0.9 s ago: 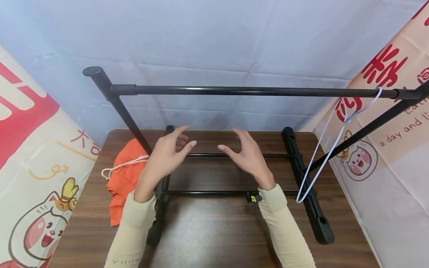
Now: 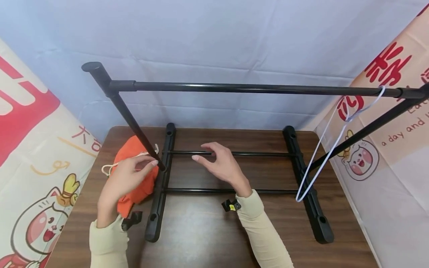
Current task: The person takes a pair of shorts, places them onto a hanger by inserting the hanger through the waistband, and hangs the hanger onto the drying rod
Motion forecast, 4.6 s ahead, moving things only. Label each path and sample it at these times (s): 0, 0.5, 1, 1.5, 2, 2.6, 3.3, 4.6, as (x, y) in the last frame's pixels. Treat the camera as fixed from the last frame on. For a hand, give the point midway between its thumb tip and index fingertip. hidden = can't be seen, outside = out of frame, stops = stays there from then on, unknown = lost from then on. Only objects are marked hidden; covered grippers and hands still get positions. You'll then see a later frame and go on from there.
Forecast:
orange drawstring shorts: (136, 186) (136, 186) (136, 186) (144, 172) (142, 178) (141, 187) (178, 200) (232, 177)
left hand: (162, 162) (145, 159) (132, 154) (131, 155) (135, 164) (137, 175) (169, 185) (190, 173)
right hand: (203, 152) (175, 172) (159, 174) (149, 171) (144, 172) (142, 180) (179, 189) (242, 164)

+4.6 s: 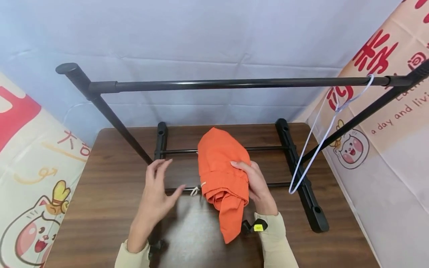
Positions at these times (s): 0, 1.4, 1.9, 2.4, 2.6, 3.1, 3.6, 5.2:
orange drawstring shorts: (223, 177) (201, 170) (201, 174) (200, 177) (208, 164) (224, 146) (207, 157) (197, 154)
left hand: (183, 173) (198, 167) unknown
right hand: (235, 161) (240, 156) (225, 166) (214, 171) (226, 160) (238, 152) (223, 161) unknown

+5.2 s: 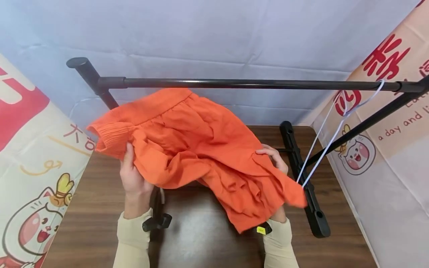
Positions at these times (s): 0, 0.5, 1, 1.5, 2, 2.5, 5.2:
orange drawstring shorts: (201, 153) (191, 145) (202, 159) (210, 158) (221, 168) (227, 173) (237, 147)
left hand: (141, 139) (157, 138) (205, 164) (222, 167) (197, 167) (197, 159) (167, 141)

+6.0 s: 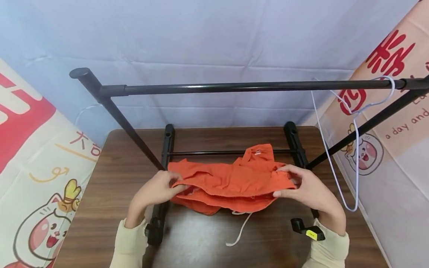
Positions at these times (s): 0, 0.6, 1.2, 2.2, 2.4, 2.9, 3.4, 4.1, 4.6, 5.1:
orange drawstring shorts: (231, 182) (230, 182) (229, 182) (235, 188) stops
light blue wire hanger: (354, 116) (354, 116) (354, 116) (354, 116) (355, 118) (351, 111) (354, 109) (360, 105) (355, 117) (319, 163)
left hand: (187, 188) (196, 169) (202, 174) (210, 179) (210, 180) (207, 182) (208, 184) (210, 184) (209, 184) (206, 182)
right hand: (279, 179) (283, 169) (282, 162) (366, 111) (367, 101) (355, 99) (351, 100) (350, 91) (342, 108) (314, 157)

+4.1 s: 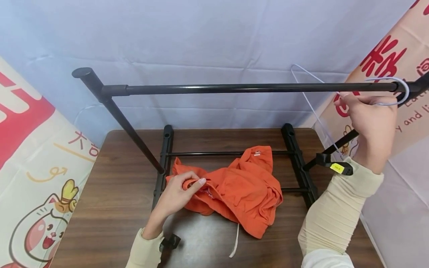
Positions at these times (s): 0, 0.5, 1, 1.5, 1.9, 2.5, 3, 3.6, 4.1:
orange drawstring shorts: (233, 190) (234, 190) (233, 189) (233, 187) (231, 184) (228, 182) (231, 183) (233, 186) (232, 186)
light blue wire hanger: (355, 106) (349, 119) (316, 162) (306, 195) (261, 196) (259, 191) (250, 192) (242, 194) (251, 182)
left hand: (208, 184) (207, 184) (205, 182) (207, 177) (204, 175) (193, 171) (197, 172) (212, 200) (201, 192)
right hand: (345, 93) (337, 109) (310, 157) (301, 192) (259, 194) (260, 192) (255, 196) (245, 196) (268, 184)

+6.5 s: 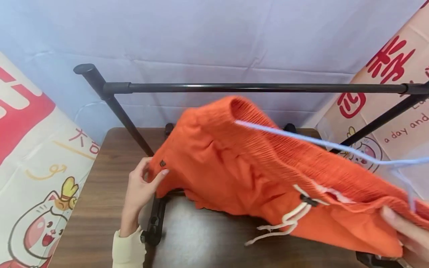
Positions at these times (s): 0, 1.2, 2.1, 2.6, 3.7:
orange drawstring shorts: (268, 179) (246, 190) (272, 174) hidden (311, 165)
light blue wire hanger: hidden (281, 144) (337, 135) hidden (369, 122)
left hand: (169, 167) (157, 138) (156, 141) stops

